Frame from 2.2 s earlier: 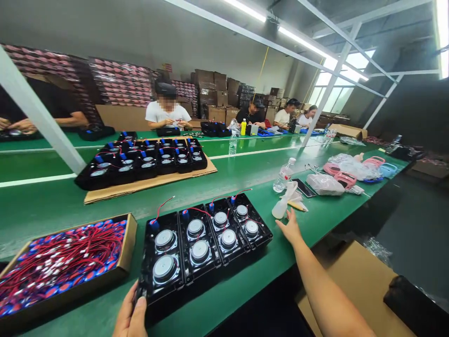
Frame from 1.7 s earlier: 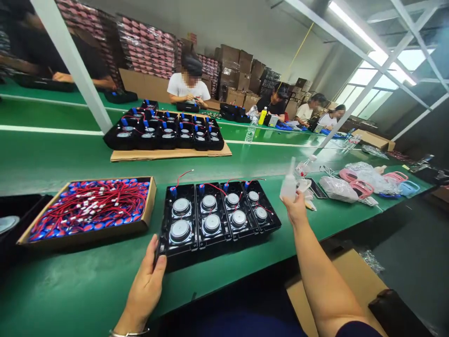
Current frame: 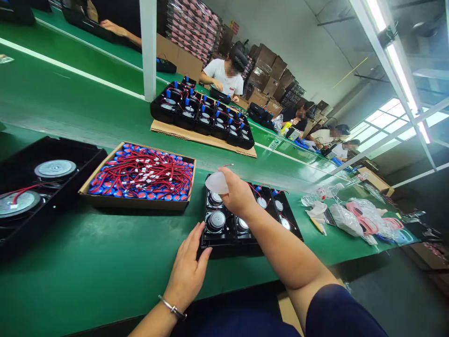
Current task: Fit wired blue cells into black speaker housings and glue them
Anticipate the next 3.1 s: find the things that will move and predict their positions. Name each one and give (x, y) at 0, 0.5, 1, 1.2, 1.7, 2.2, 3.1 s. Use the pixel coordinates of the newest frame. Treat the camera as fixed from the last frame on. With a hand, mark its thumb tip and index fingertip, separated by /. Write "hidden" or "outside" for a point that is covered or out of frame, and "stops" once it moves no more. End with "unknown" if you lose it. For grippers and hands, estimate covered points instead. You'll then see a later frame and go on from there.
translucent glue bottle: (217, 183) (223, 185) (230, 185) (234, 184) (269, 186) (251, 193) (261, 195)
right hand: (219, 190)/(213, 172) (225, 191)/(222, 172) (231, 191)/(231, 173) (234, 190)/(236, 172) (264, 191)/(279, 176) (253, 198)/(256, 183) (261, 200)/(267, 186)

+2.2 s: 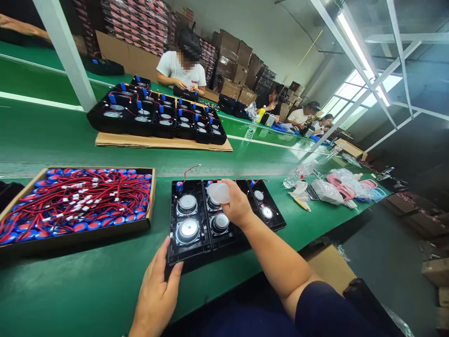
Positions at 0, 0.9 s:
translucent glue bottle: (218, 193) (230, 192)
right hand: (223, 197)/(221, 181) (233, 197)/(234, 181)

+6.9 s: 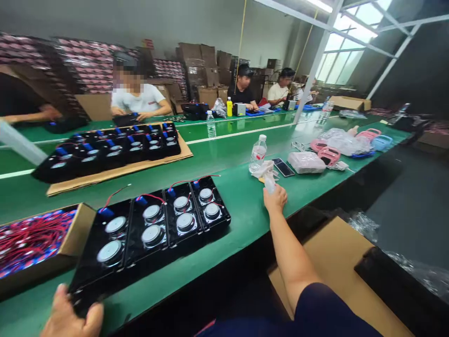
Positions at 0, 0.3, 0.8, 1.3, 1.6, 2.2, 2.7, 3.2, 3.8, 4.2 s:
black speaker housing: (113, 236) (113, 242) (119, 233) (121, 181) (108, 179) (58, 175) outside (23, 194) (44, 180) (60, 169)
black speaker housing: (151, 229) (151, 229) (157, 229) (152, 179) (140, 177) (103, 177) (55, 200) (76, 194) (90, 180) (98, 168)
black speaker housing: (184, 215) (184, 215) (188, 215) (180, 175) (167, 173) (157, 176) (136, 185) (125, 187) (122, 174) (127, 164)
black speaker housing: (210, 204) (211, 204) (213, 200) (202, 165) (189, 165) (179, 166) (161, 174) (152, 177) (147, 166) (150, 156)
right hand: (267, 189)/(277, 184) (225, 197)/(228, 194) (197, 212)/(203, 211) (186, 170)/(191, 171) (172, 165)/(178, 167) (160, 167)/(166, 168) (138, 174)/(145, 175) (126, 177)/(134, 177) (123, 167)/(127, 167) (126, 157)/(131, 157)

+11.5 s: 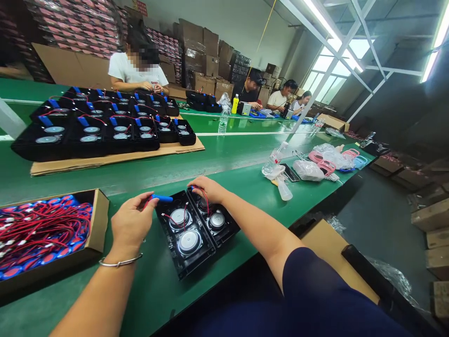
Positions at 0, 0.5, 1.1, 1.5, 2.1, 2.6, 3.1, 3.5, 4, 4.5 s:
translucent glue bottle: (283, 189) (283, 189) (283, 189) (283, 187) (291, 192) (250, 194) (172, 199) (167, 201) (175, 201) (182, 196)
left hand: (156, 198)/(152, 195) (158, 199)/(154, 201) (164, 203)/(154, 207) (167, 205)/(157, 207) (158, 206)/(142, 200) (176, 234)/(163, 221) (178, 234)/(164, 222) (178, 234)/(163, 223) (178, 234)/(163, 223) (175, 236)/(162, 223)
right hand: (193, 190)/(187, 188) (193, 193)/(189, 190) (194, 193)/(188, 191) (281, 189)/(292, 183) (286, 196)/(296, 194) unknown

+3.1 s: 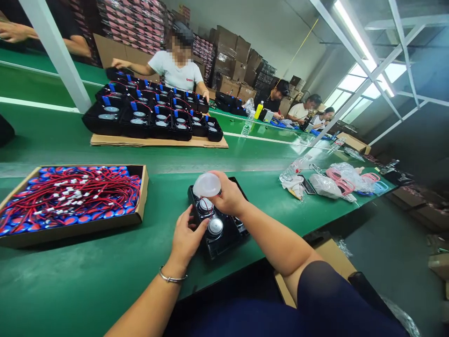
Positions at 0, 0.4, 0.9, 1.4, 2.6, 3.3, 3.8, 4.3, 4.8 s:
translucent glue bottle: (207, 185) (204, 186) (211, 187) (218, 184) (236, 181) (244, 181) (247, 181) (303, 192) (305, 204)
left hand: (208, 218)/(193, 205) (208, 218)/(192, 206) (207, 218)/(191, 206) (203, 219)/(191, 206) (202, 215)/(188, 206) (201, 216)/(187, 207) (200, 215)/(188, 207) (199, 215)/(185, 203) (232, 242)/(234, 229)
right hand: (203, 194)/(206, 174) (203, 194)/(200, 177) (209, 195)/(208, 177) (214, 192)/(216, 176) (230, 188)/(232, 173) (238, 189)/(241, 176) (238, 188)/(243, 176) (306, 199)/(307, 196) (292, 202)/(296, 199)

